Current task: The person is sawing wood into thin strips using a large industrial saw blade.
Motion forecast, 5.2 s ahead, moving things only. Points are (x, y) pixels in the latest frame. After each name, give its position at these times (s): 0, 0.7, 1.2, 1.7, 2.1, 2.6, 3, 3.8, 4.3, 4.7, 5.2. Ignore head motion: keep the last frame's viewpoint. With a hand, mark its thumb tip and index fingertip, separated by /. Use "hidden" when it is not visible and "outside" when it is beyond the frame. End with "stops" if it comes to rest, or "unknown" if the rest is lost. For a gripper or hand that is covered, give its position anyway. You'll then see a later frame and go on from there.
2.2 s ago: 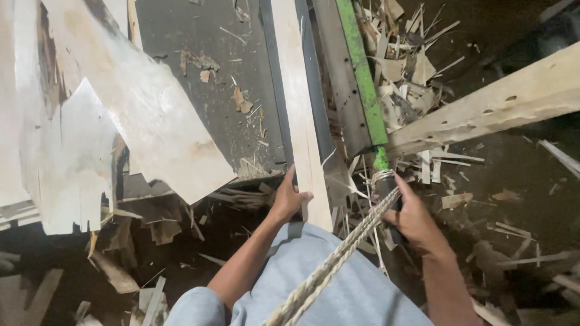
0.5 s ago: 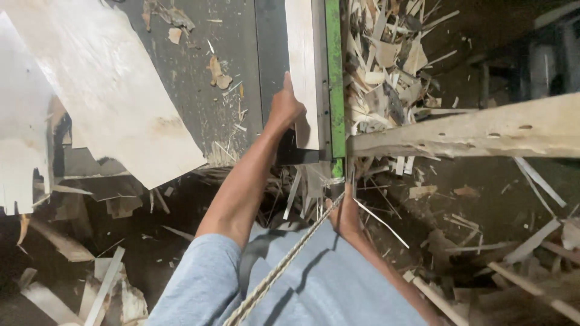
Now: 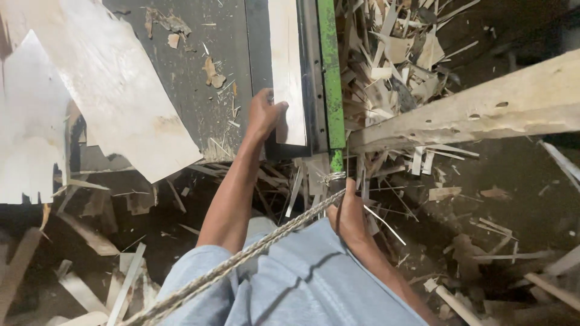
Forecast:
pale veneer strip: (286, 65) (270, 103) (237, 127) (81, 165) outside hidden hidden hidden hidden hidden hidden
green lever cutter blade with black handle: (331, 81) (331, 124) outside stops
wide veneer sheet with dark knot: (104, 72) (104, 72) (104, 72) (104, 72) (104, 72) (104, 72) (104, 72) (36, 20) (130, 111) (201, 97) (250, 69)
left hand: (285, 103)/(277, 92) (277, 168)/(270, 157) (258, 195)/(259, 188) (162, 229)/(161, 222) (51, 286)/(59, 275) (129, 222)/(125, 213) (217, 257)/(213, 247) (182, 257)/(186, 250) (145, 190)/(160, 176) (199, 185)/(188, 158) (236, 156)/(224, 140)
right hand: (332, 200)/(344, 180) (348, 205)/(335, 198) (283, 192)/(285, 191) (262, 212)/(262, 201) (238, 222)/(239, 217) (228, 224)/(232, 218) (208, 200)/(217, 183) (172, 145)/(179, 134) (257, 241)/(253, 225) (286, 232)/(282, 218) (312, 227)/(307, 214)

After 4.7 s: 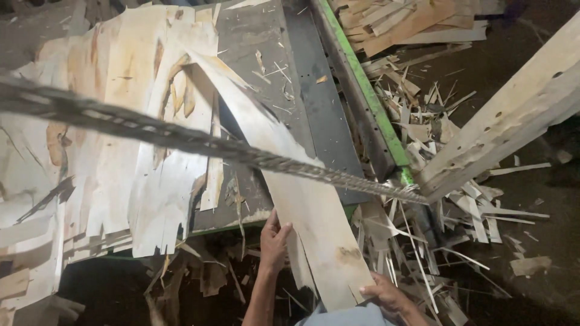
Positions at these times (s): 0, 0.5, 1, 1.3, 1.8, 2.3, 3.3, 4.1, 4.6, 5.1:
green lever cutter blade with black handle: (364, 95) (364, 95) (367, 100) (375, 94) (377, 90) (376, 94) (371, 106) (366, 107) (365, 110) (367, 113)
wide veneer sheet with dark knot: (285, 168) (317, 149) (327, 145) (335, 145) (341, 151) (354, 151) (355, 149) (349, 150) (350, 153) (351, 158)
left hand: (289, 223)/(279, 205) (310, 213)/(299, 202) (329, 211)/(321, 192) (334, 203)/(323, 188) (345, 215)/(336, 198) (352, 217)/(342, 201) (359, 202)/(349, 194) (355, 198)/(347, 189) stops
right hand: (362, 288)/(354, 277) (388, 281)/(380, 271) (439, 218)/(413, 228) (416, 222)/(417, 212) (425, 218)/(425, 205) (420, 222)/(420, 203) (415, 231)/(413, 207) (408, 228)/(406, 210) (409, 228)/(409, 206) (404, 226)/(409, 206)

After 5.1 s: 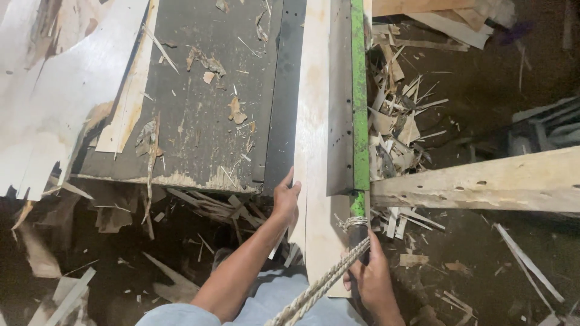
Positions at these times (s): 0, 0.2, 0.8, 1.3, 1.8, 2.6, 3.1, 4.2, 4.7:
green lever cutter blade with black handle: (358, 104) (358, 102) (350, 106) (352, 106) (361, 105) (332, 132) (336, 148) (425, 152) (425, 152)
wide veneer sheet with dark knot: (314, 136) (314, 137) (314, 139) (314, 133) (313, 137) (313, 140) (315, 143) (302, 207) (309, 201)
long narrow veneer strip with tan stain: hidden hidden hidden hidden hidden hidden hidden (302, 120) (281, 102)
left hand: (300, 183)/(293, 168) (299, 185)/(292, 169) (301, 185)/(295, 170) (308, 181)/(297, 159) (303, 179)/(303, 152) (304, 180)/(301, 154) (305, 181)/(301, 152) (294, 179)/(291, 171) (285, 202)/(284, 200)
right hand: (343, 254)/(354, 228) (340, 251)/(354, 229) (336, 252)/(351, 231) (330, 243)/(342, 227) (335, 246)/(345, 231) (333, 251)/(342, 235) (338, 246)/(354, 229) (306, 232)/(321, 222) (335, 228)/(329, 229)

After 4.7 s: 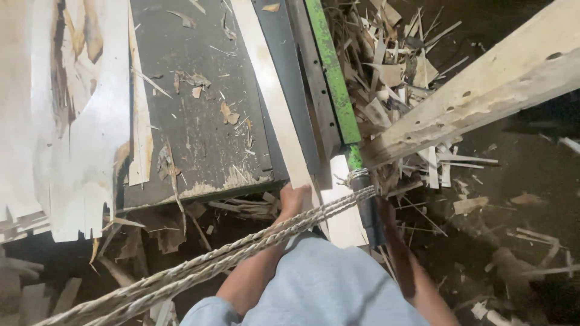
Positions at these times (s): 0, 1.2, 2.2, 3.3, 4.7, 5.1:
green lever cutter blade with black handle: (331, 77) (331, 77) (331, 77) (331, 77) (295, 98) (262, 88)
wide veneer sheet with dark knot: (340, 181) (392, 150) (312, 13) (213, 69) stops
long narrow veneer strip with tan stain: (272, 95) (222, 96) (213, 103) (223, 109) (166, 166) (175, 146)
left hand: (306, 185)/(305, 183) (282, 192)/(282, 189) (268, 183)/(272, 182) (273, 183)/(270, 175) (194, 150)/(194, 151) (233, 128)/(237, 132)
right hand: (371, 199)/(366, 202) (414, 198)/(428, 190) (362, 83)/(377, 68) (304, 224)/(304, 228) (383, 180)/(366, 174) (354, 214)/(362, 183)

